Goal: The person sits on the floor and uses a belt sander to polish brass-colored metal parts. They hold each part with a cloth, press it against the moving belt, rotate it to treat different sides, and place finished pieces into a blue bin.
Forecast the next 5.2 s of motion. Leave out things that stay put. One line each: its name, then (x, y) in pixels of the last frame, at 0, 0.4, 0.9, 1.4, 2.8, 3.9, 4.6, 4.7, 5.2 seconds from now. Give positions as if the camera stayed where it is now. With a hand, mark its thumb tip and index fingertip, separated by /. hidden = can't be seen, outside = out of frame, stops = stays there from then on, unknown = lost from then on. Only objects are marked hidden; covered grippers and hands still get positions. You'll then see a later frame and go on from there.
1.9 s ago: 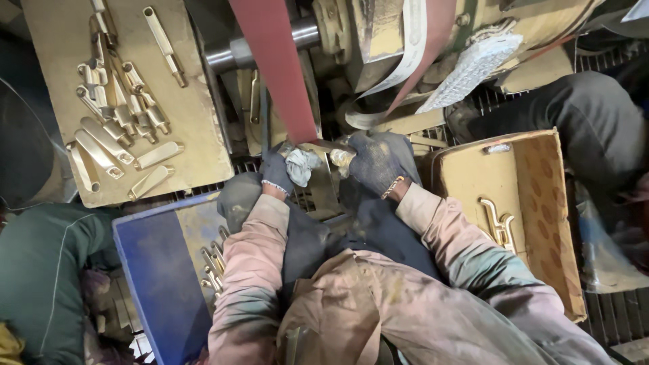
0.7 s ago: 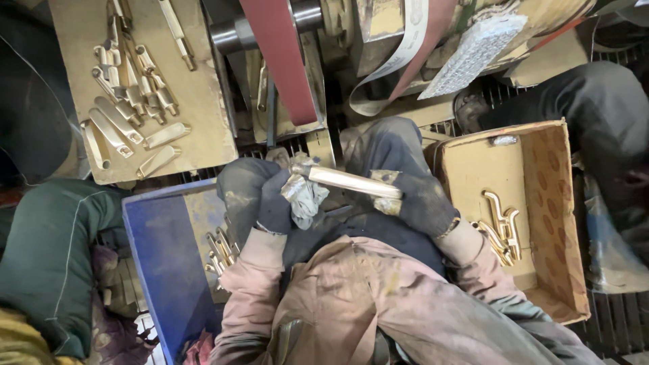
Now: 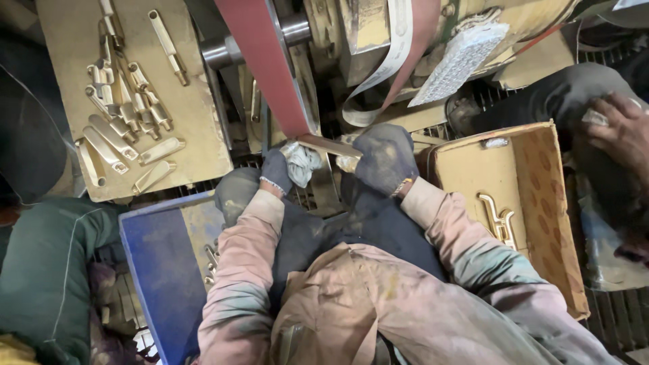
flat brass spout: (330, 146) (324, 145) (307, 143) (323, 166) (326, 141) (306, 136) (334, 174) stops
crumpled light blue-grey cloth: (301, 163) (302, 164) (294, 163) (284, 191) (304, 163) (290, 164) (290, 198) stops
left hand: (294, 145)/(300, 143) (292, 149)/(297, 145) (279, 148)/(286, 146) (275, 172)/(283, 161) (294, 145)/(296, 138) (278, 145)/(288, 143) (279, 175)/(291, 160) (281, 177)/(290, 160) (286, 181)/(290, 158)
right hand: (340, 161)/(355, 150) (333, 157)/(345, 146) (313, 147)/(323, 135) (347, 181)/(345, 159) (347, 142)/(352, 152) (326, 129)/(335, 143) (362, 190)/(360, 167) stops

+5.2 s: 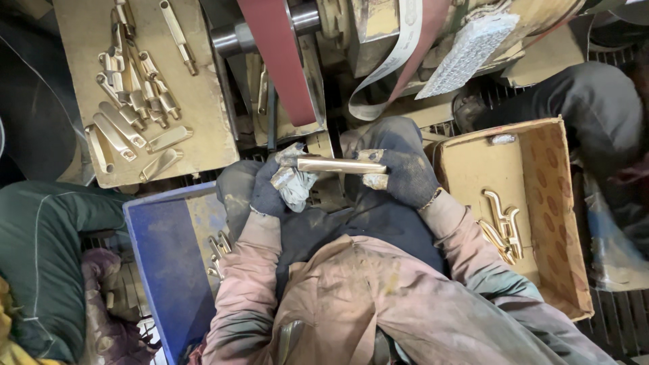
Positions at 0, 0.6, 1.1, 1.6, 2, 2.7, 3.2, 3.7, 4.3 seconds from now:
flat brass spout: (340, 165) (335, 143) (325, 136) (310, 134) (312, 169) (188, 236) (233, 282) (244, 289) hidden
crumpled light blue-grey cloth: (294, 186) (303, 162) (308, 159) (300, 161) (279, 191) (178, 278) hidden hidden hidden
left hand: (292, 169)/(296, 147) (295, 141)/(303, 135) (297, 138)/(301, 139) (285, 142)/(293, 140) (253, 170)/(271, 159) (143, 278)/(151, 262) (230, 281)/(236, 280) (237, 284)/(241, 288) (209, 163)/(193, 156)
right hand: (367, 183)/(363, 156) (353, 157)/(359, 142) (342, 133)/(350, 124) (334, 133)/(338, 137) (346, 172)/(344, 161) (339, 166)/(342, 156) (337, 165)/(338, 152) (343, 161)/(344, 153) (331, 169)/(336, 164)

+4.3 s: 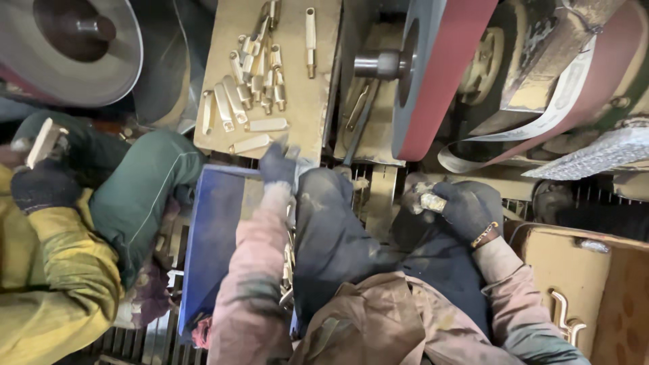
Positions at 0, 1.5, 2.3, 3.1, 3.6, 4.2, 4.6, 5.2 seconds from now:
flat brass spout: (310, 42) (316, 93) (290, 161) (437, 199) (445, 194) (412, 225) (408, 198) (406, 191)
crumpled light blue-grey cloth: hidden hidden (281, 212) (371, 255) (326, 231) (403, 230) (392, 199) (391, 186)
left hand: (296, 151)/(285, 139) (307, 128)/(304, 125) (273, 188)/(276, 176) (353, 223)/(366, 210) (328, 237)/(315, 218) (409, 230)/(412, 210) (396, 198)/(394, 182) (396, 180)/(401, 173)
right hand: (422, 200)/(425, 196) (421, 198)/(415, 198) (418, 200)/(417, 198) (413, 218)/(397, 204) (416, 215)/(409, 202) (408, 242)/(400, 227) (406, 222)/(406, 207) (406, 205)/(401, 196)

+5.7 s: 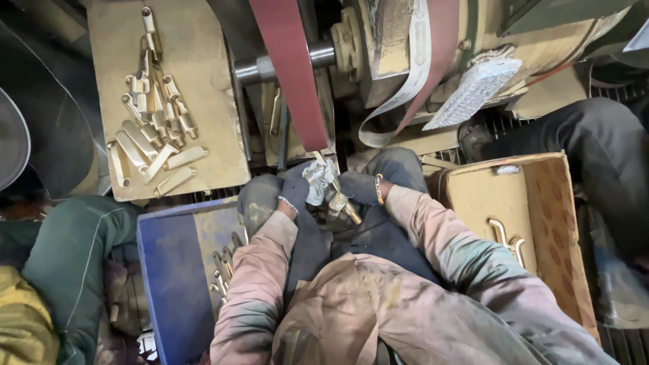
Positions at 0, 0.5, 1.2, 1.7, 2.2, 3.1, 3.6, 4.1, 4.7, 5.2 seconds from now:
flat brass spout: (336, 187) (340, 189) (332, 219) (354, 225) (352, 201) (346, 159) (334, 156) (319, 157) (347, 196) (352, 200)
crumpled light blue-grey cloth: (317, 180) (238, 209) (295, 228) (316, 223) (310, 206) (317, 168) (312, 170) (303, 168) (304, 210) (308, 209)
left hand: (319, 171)/(322, 162) (248, 210)/(241, 190) (293, 221)/(295, 199) (318, 216)/(327, 199) (310, 194)/(316, 179) (313, 152)/(318, 146) (304, 153)/(306, 155) (293, 153)/(293, 161) (305, 193)/(313, 180) (307, 191)/(317, 184)
right hand: (340, 197)/(335, 195) (341, 214)/(345, 197) (343, 243)/(352, 224) (371, 235)/(368, 213) (374, 231)/(375, 203) (350, 174)/(365, 163) (336, 163)/(354, 157) (321, 155)/(341, 147) (373, 220)/(371, 191) (377, 226)/(377, 197)

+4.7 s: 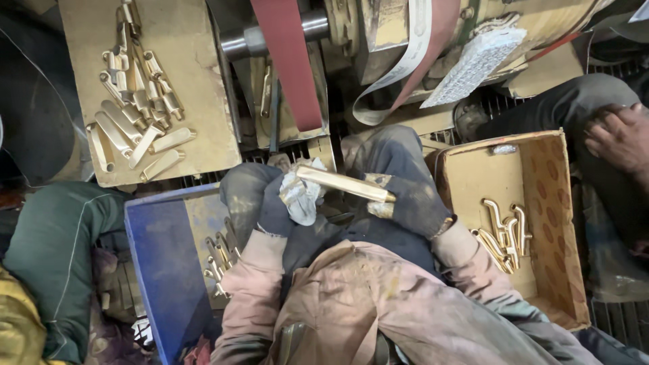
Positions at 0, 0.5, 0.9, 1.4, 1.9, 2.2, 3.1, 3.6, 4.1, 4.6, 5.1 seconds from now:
flat brass spout: (345, 184) (350, 188) (342, 144) (322, 140) (321, 147) (341, 177) (341, 162) (323, 138) (331, 144) (340, 148) (333, 144)
crumpled light blue-grey cloth: (301, 198) (305, 197) (307, 156) (301, 156) (291, 167) (297, 195) (298, 176) (297, 157) (301, 163) (309, 158) (306, 157)
left hand: (302, 180)/(310, 167) (303, 179)/(314, 171) (304, 140)/(310, 138) (292, 141)/(294, 141) (284, 150)/(289, 147) (293, 180)/(299, 168) (297, 160)/(304, 151) (288, 143)/(292, 141) (292, 144)/(295, 143) (307, 140)/(312, 137) (300, 143)/(305, 136)
right hand: (371, 207)/(369, 178) (376, 214)/(376, 183) (353, 162)/(364, 142) (329, 143)/(346, 133) (342, 161)/(351, 148) (368, 200)/(367, 168) (363, 184)/(369, 161) (334, 145)/(349, 133) (345, 160)/(356, 142) (355, 170)/(362, 146) (345, 157)/(351, 134)

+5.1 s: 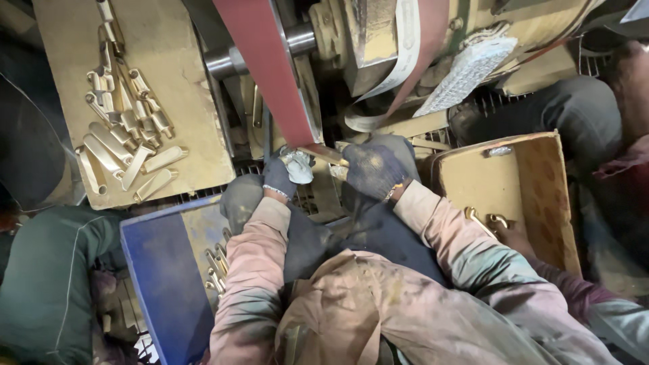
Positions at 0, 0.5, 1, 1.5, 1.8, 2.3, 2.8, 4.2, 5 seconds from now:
flat brass spout: (323, 154) (303, 151) (319, 175) (334, 203) (336, 206) (329, 155) (314, 150) (322, 144) (299, 144)
crumpled light blue-grey cloth: (298, 167) (290, 166) (281, 194) (289, 225) (289, 224) (295, 169) (289, 168) (299, 164) (285, 165)
left hand: (291, 154)/(295, 146) (279, 154)/(281, 154) (274, 179)/(286, 166) (282, 206)/(298, 193) (290, 206)/(294, 190) (290, 153)/(297, 149) (279, 156)/(284, 150) (291, 150)/(295, 144) (274, 152)/(278, 149)
right hand: (337, 171)/(341, 147) (317, 163)/(324, 145) (347, 193)/(343, 166) (367, 217)/(365, 188) (367, 223)/(365, 194) (345, 172)/(347, 149) (329, 161)/(334, 144) (336, 152)/(346, 154) (318, 147)/(325, 156)

